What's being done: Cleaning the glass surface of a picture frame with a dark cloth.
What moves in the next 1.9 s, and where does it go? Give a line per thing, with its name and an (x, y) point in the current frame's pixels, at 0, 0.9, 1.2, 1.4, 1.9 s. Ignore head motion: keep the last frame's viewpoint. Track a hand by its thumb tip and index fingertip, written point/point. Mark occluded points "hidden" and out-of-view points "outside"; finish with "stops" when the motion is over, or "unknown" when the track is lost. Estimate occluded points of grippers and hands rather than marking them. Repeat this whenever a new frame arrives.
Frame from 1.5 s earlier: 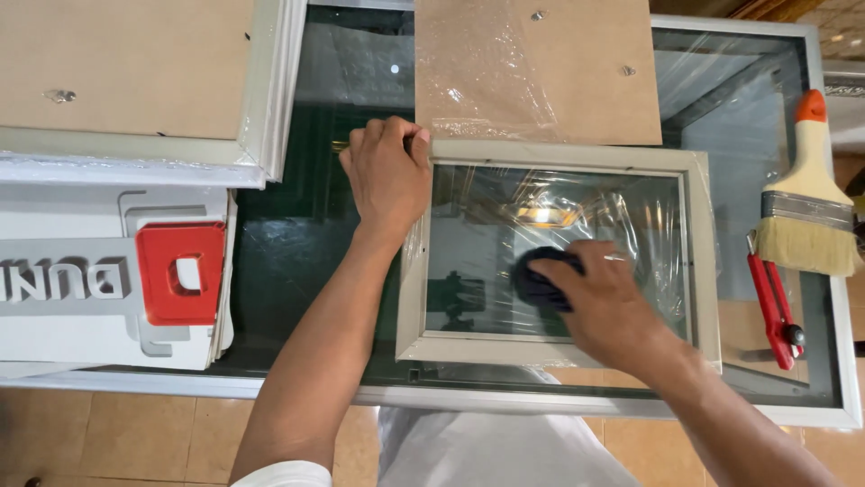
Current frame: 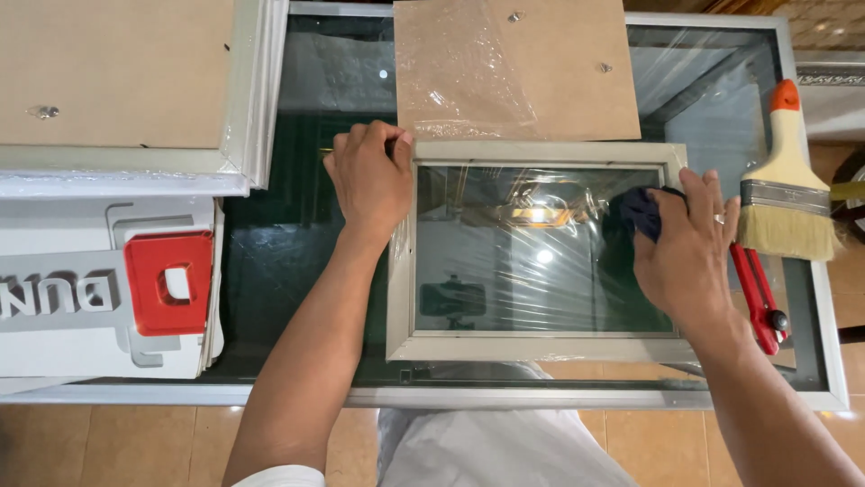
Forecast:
dark cleaning cloth: (638, 216) (632, 182) (474, 193) (438, 178) (444, 222)
right hand: (644, 238)/(655, 197) (624, 203)/(628, 159) (480, 214)/(468, 180) (444, 199)/(426, 177) (450, 236)/(439, 211)

